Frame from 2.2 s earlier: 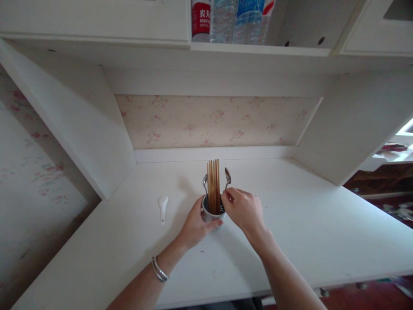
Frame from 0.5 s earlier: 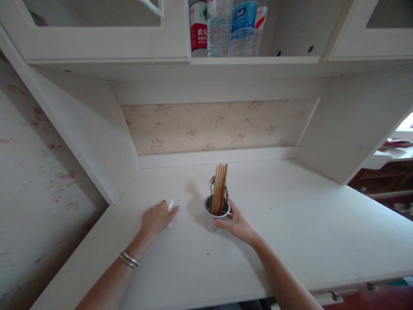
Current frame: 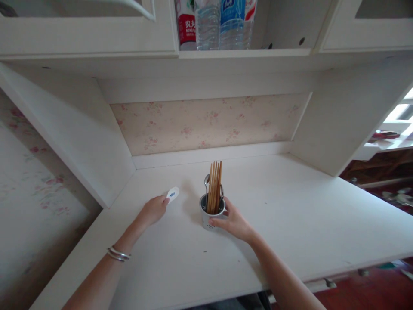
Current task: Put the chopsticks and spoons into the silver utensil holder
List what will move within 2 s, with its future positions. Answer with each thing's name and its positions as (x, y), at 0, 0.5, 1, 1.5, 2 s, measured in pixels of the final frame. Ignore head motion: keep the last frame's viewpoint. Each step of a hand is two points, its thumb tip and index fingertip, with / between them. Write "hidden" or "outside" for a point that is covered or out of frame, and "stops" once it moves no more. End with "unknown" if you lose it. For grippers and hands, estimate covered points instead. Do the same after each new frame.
silver perforated utensil holder: (212, 214) (213, 215) (214, 216) (212, 216) (231, 187)
white ceramic spoon: (172, 195) (204, 179) (214, 196) (209, 204) (231, 178)
bunch of wooden chopsticks: (214, 187) (214, 187) (214, 187) (214, 187) (236, 163)
metal spoon: (221, 194) (221, 194) (221, 194) (221, 194) (241, 173)
metal spoon: (206, 185) (206, 185) (206, 185) (206, 185) (227, 165)
left hand: (169, 199)/(168, 207) (207, 183)/(206, 184) (210, 195)/(210, 199) (200, 199)/(198, 194) (200, 215)/(203, 218)
right hand: (210, 222)/(211, 197) (210, 221)/(212, 198) (210, 221)/(212, 201) (210, 222)/(212, 199) (231, 190)/(233, 178)

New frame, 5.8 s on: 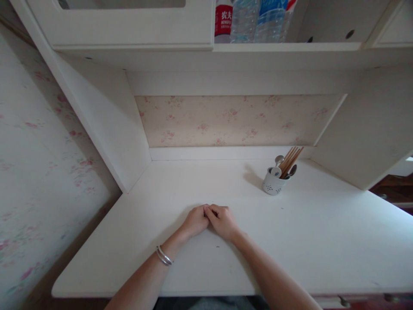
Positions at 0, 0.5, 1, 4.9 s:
silver perforated utensil holder: (274, 183) (274, 183) (276, 182) (204, 221)
white ceramic spoon: (276, 172) (276, 172) (276, 172) (181, 166)
bunch of wooden chopsticks: (290, 161) (290, 161) (290, 160) (183, 177)
metal spoon: (292, 172) (292, 172) (292, 171) (178, 174)
metal spoon: (279, 162) (279, 162) (279, 162) (167, 184)
left hand: (208, 217)/(215, 215) (213, 215)/(216, 215) (215, 213)/(216, 213) (177, 182)/(178, 174)
right hand: (206, 208)/(206, 220) (251, 183)/(250, 184) (263, 179)/(283, 173) (204, 212)/(197, 216)

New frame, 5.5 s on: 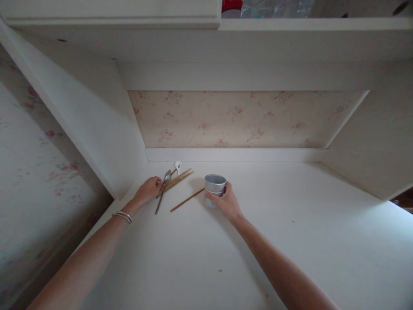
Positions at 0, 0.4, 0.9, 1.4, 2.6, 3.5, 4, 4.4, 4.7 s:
silver perforated utensil holder: (214, 189) (194, 171) (186, 169) stops
bunch of wooden chopsticks: (174, 182) (168, 187) (168, 187) (172, 181) (166, 191) stops
metal spoon: (162, 193) (157, 193) (155, 190) (153, 185) stops
left hand: (163, 182)/(162, 183) (156, 188)/(158, 186) (154, 188)/(157, 187) (173, 191)/(175, 189) (215, 225)/(219, 227) stops
right hand: (208, 194)/(219, 181) (189, 179)/(200, 167) (189, 191)/(197, 178) (204, 230)/(200, 234) (206, 234)/(201, 236) stops

